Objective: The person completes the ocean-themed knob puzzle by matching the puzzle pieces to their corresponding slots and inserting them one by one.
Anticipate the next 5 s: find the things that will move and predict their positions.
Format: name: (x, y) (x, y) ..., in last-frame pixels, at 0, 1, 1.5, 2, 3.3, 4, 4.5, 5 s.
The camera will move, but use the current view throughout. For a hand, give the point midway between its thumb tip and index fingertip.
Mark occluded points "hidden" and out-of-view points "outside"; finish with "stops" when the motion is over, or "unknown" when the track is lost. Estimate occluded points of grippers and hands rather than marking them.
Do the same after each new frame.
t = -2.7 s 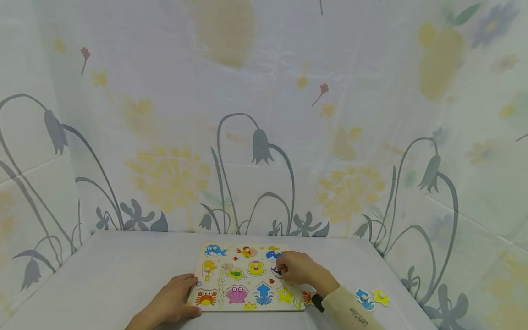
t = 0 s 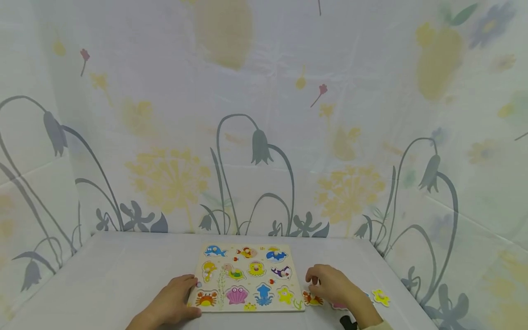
red crab puzzle piece: (313, 299) (311, 298) (310, 298) (310, 296) (286, 287) (251, 288) (230, 292) (212, 296)
right hand: (309, 285) (311, 295) (312, 297) (313, 295) (286, 288) (252, 291) (230, 294) (216, 295)

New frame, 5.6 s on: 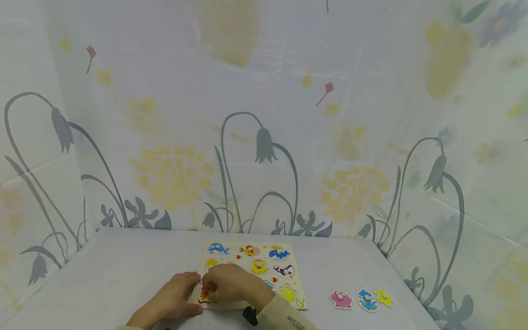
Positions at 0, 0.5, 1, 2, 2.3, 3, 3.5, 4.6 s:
right hand: (209, 294) (208, 294) (209, 294) (236, 293) (258, 291) (299, 286) (326, 286) (337, 297)

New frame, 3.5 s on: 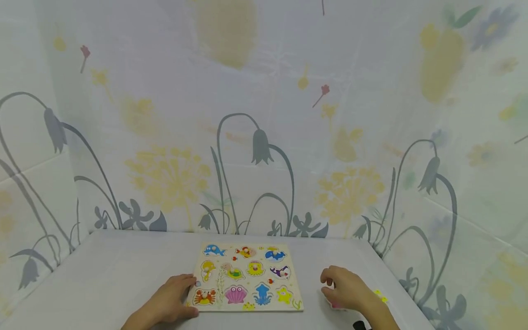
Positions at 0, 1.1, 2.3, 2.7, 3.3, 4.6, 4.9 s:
pink shell puzzle piece: (335, 302) (334, 299) (293, 290) (263, 292) (237, 293) (233, 294) (233, 293)
right hand: (322, 286) (333, 297) (294, 289) (264, 290) (241, 291) (233, 295) (233, 295)

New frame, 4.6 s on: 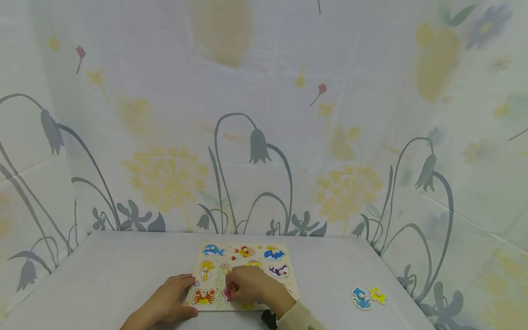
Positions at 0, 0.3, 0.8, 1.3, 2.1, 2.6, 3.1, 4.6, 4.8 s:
blue squid puzzle piece: (361, 298) (361, 298) (361, 298) (361, 298) (361, 298) (361, 298) (361, 299) (319, 294) (309, 293)
right hand: (233, 294) (232, 294) (250, 285) (299, 281) (345, 289) (354, 292) (362, 295) (320, 290) (310, 288)

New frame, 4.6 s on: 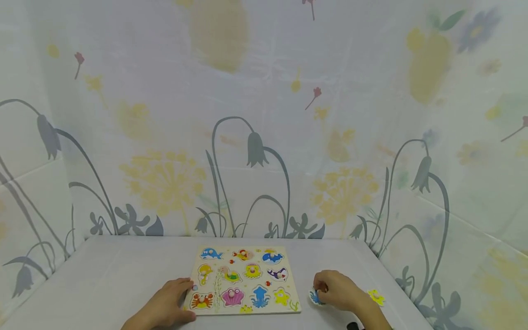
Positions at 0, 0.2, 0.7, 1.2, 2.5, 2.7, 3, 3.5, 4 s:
blue squid puzzle piece: (317, 296) (307, 295) (279, 296) (261, 295) stops
right hand: (318, 292) (308, 291) (281, 291) (267, 292) (259, 294) (260, 293) (260, 294) (259, 294) (279, 287)

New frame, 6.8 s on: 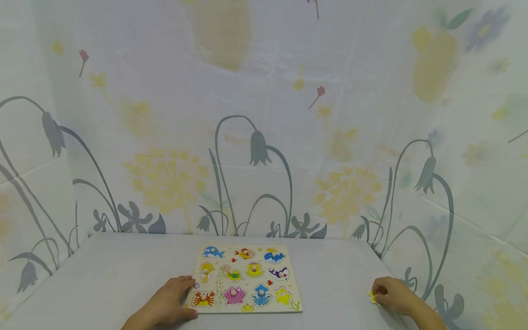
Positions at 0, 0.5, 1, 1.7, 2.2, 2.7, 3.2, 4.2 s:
yellow starfish puzzle piece: (375, 297) (358, 293) (327, 287) (291, 287) (283, 293) stops
right hand: (376, 296) (359, 292) (327, 285) (291, 284) (284, 292) stops

